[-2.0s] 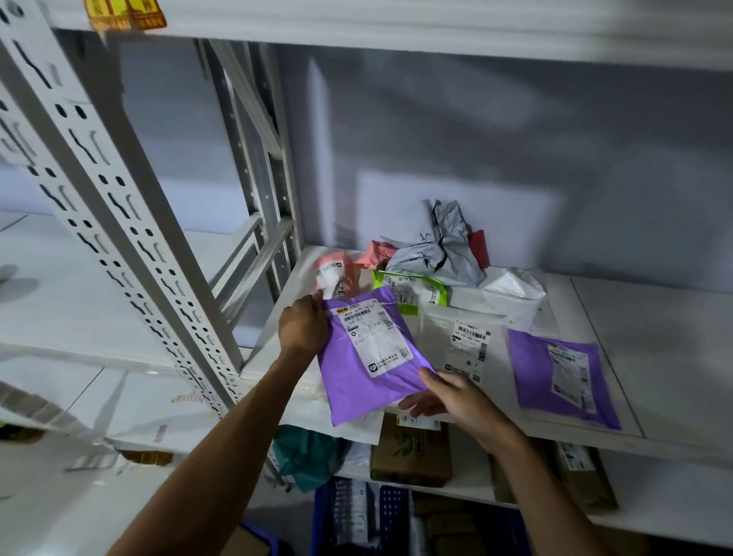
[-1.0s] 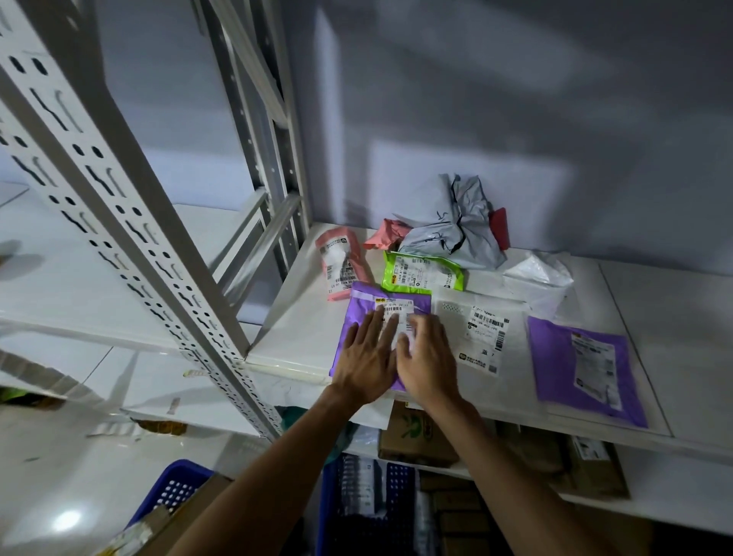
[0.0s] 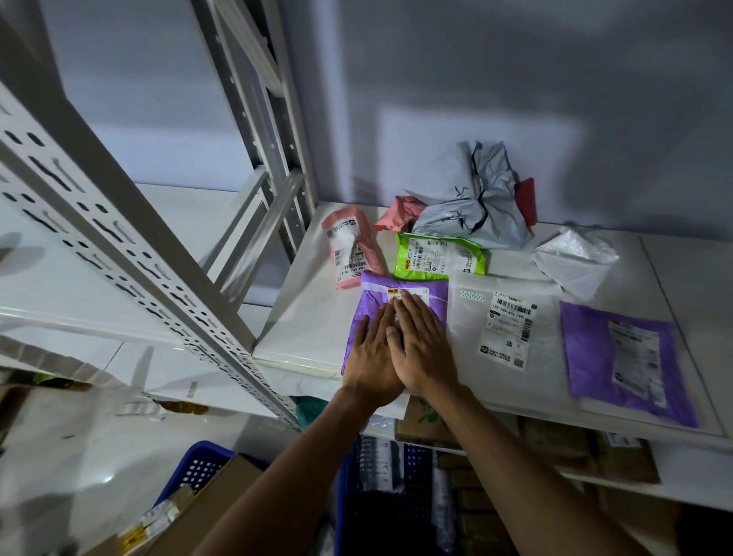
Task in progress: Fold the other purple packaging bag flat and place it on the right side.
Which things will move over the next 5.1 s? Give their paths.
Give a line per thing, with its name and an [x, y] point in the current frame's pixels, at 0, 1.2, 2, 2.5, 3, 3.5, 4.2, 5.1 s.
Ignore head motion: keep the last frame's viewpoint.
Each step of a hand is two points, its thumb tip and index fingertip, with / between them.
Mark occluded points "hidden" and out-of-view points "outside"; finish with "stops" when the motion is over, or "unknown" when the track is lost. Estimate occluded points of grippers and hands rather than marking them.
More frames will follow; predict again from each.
left hand: [416, 356]/[401, 308] [392, 349]/[377, 316] [386, 358]/[366, 324] [392, 331]/[373, 315] [390, 324]/[389, 297] [398, 309]/[390, 305] [404, 313]/[403, 289] [396, 313]/[381, 288]
right hand: [393, 327]/[401, 300] [398, 350]/[402, 319] [395, 365]/[407, 330] [399, 334]/[408, 308] [400, 322]/[404, 293] [411, 315]/[417, 293] [411, 316]/[418, 290] [411, 311]/[429, 286]

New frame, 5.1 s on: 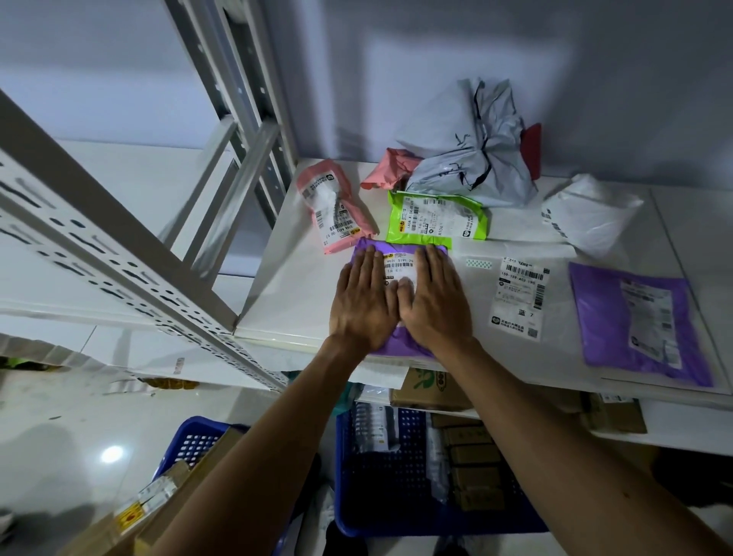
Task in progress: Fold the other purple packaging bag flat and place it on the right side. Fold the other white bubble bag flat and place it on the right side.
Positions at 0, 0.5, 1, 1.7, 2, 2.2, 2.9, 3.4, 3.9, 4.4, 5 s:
purple packaging bag: [397, 293] [395, 295] [395, 297] [396, 308] [393, 327] [397, 335] [533, 328] [718, 343] [697, 334] [662, 327] [670, 330]
left hand: [392, 281]/[374, 255] [394, 310]/[381, 275] [386, 311]/[375, 278] [383, 320]/[362, 286] [380, 339]/[357, 300] [379, 341]/[355, 303] [461, 322]/[443, 301] [613, 346]/[616, 335] [666, 320]/[648, 286] [638, 329]/[629, 293] [653, 332]/[632, 292]
right hand: [408, 279]/[427, 250] [396, 287]/[399, 259] [397, 319]/[408, 287] [410, 324]/[444, 286] [414, 307]/[434, 302] [415, 315]/[421, 327] [543, 317]/[535, 314] [721, 328]/[700, 338] [670, 301]/[668, 278] [649, 304]/[641, 287] [657, 304]/[649, 282]

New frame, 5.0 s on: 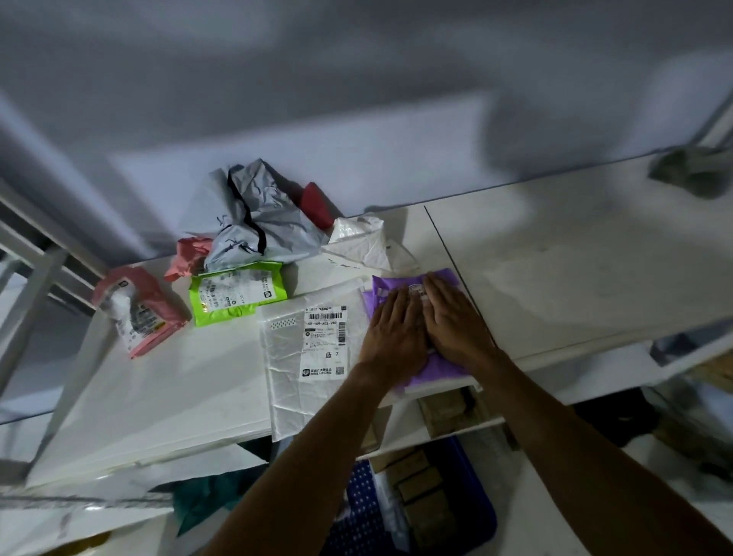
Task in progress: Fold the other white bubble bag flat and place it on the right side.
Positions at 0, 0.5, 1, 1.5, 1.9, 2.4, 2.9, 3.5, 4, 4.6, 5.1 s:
white bubble bag: [359, 244] [359, 244] [345, 227] [251, 231] [164, 296] [104, 366] [99, 371] [115, 281] [118, 275] [208, 312] [151, 327]
left hand: [430, 328]/[417, 297] [330, 267]/[330, 226] [329, 250]/[332, 237] [221, 260]/[222, 244] [126, 319]/[106, 287] [10, 317]/[48, 330] outside/[2, 349] [60, 334]/[112, 340] [78, 338]/[98, 329] outside/[14, 325] [94, 324]/[113, 357]
right hand: [425, 303]/[429, 283] [385, 263]/[397, 238] [357, 243]/[370, 216] [266, 230]/[277, 188] [190, 305]/[188, 277] [100, 333]/[121, 337] [61, 336]/[73, 346] [150, 260]/[147, 271] [179, 276]/[179, 283] [239, 275]/[232, 268] [136, 270]/[135, 258]

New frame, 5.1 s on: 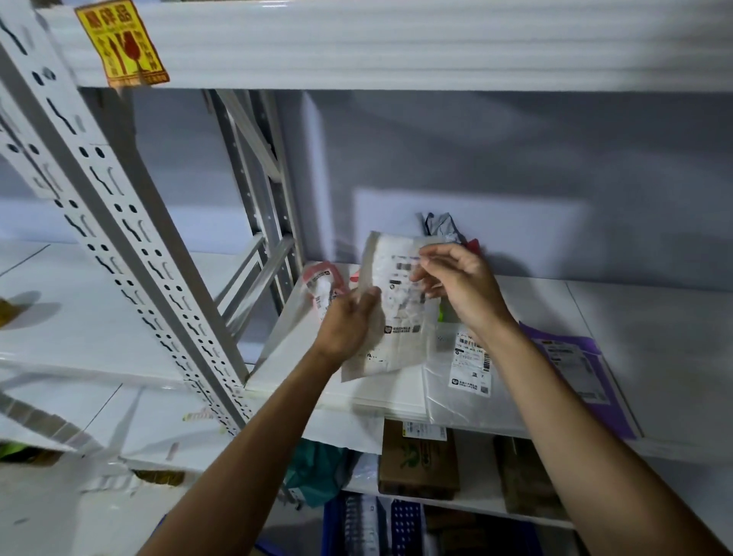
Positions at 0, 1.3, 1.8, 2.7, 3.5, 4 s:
white bubble bag: [395, 304] [374, 332] [376, 356] [380, 365] stops
left hand: [374, 289]/[379, 313] [330, 300]/[309, 292] [360, 351]/[342, 325] [366, 366]/[353, 343] [367, 360]/[362, 354] [373, 355]/[374, 331]
right hand: [425, 263]/[421, 256] [407, 302]/[401, 304] [407, 339]/[405, 343] [370, 367]/[369, 350] [376, 362]/[373, 348] [376, 355]/[382, 333]

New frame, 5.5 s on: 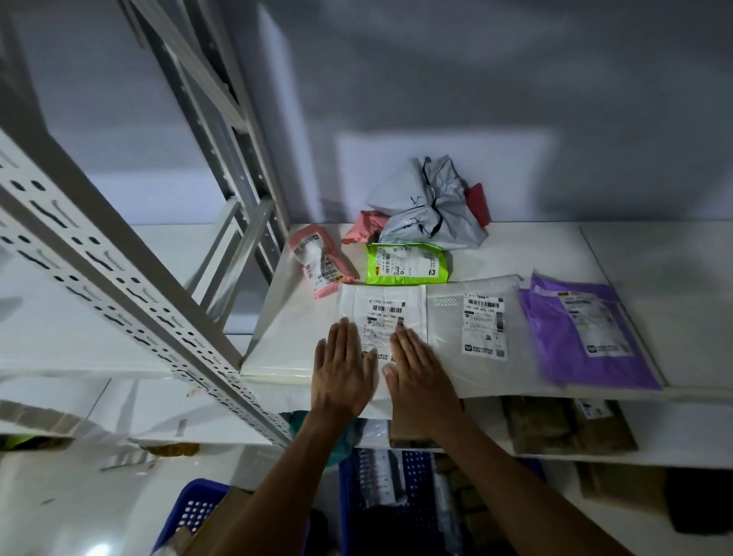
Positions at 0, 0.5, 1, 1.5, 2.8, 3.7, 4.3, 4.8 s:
white bubble bag: [383, 338] [379, 336] [402, 324] [480, 316] [476, 332] [476, 337] [478, 330] [483, 329]
left hand: [373, 351]/[351, 323] [392, 400]/[374, 350] [403, 385]/[400, 344] [492, 383]/[489, 340] [507, 401]/[493, 347] [477, 320]/[462, 293] [481, 354]/[467, 321] [483, 357]/[468, 323]
right hand: [388, 367]/[397, 340] [387, 362]/[393, 328] [436, 341]/[438, 305] [528, 339]/[535, 305] [480, 313]/[480, 294] [486, 310]/[484, 290] [481, 310]/[483, 286] [488, 358]/[491, 338]

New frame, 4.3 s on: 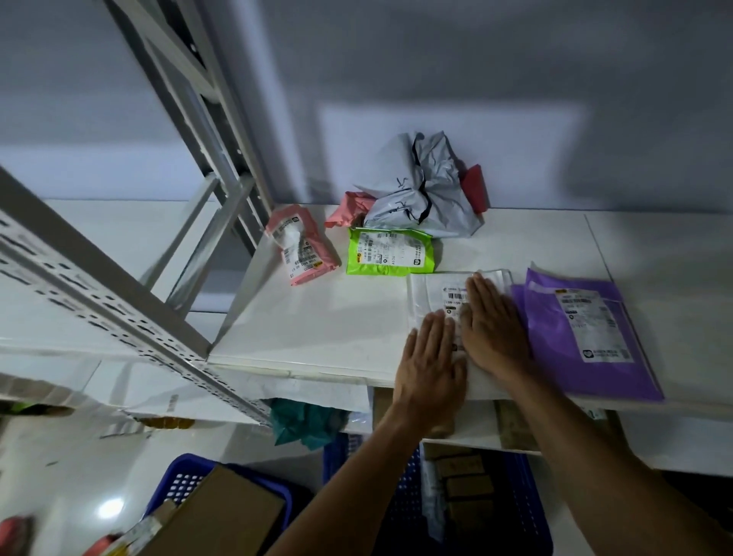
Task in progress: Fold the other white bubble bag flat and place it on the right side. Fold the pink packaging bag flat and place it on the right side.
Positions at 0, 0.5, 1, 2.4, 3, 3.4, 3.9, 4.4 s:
pink packaging bag: [300, 244] [300, 244] [300, 244] [297, 247] [320, 297] [330, 297] [358, 338] [366, 340]
left hand: [460, 355]/[449, 318] [462, 357]/[450, 320] [420, 352]/[420, 315] [296, 285]/[304, 277] [296, 315]/[286, 304] [300, 291]/[293, 293] [349, 298]/[346, 295] [356, 291]/[351, 283]
right hand: [466, 306]/[471, 279] [468, 359]/[475, 336] [456, 340]/[463, 316] [310, 274]/[311, 276] [311, 336]/[304, 351] [374, 291]/[391, 290] [354, 335]/[353, 333] [356, 331]/[355, 325]

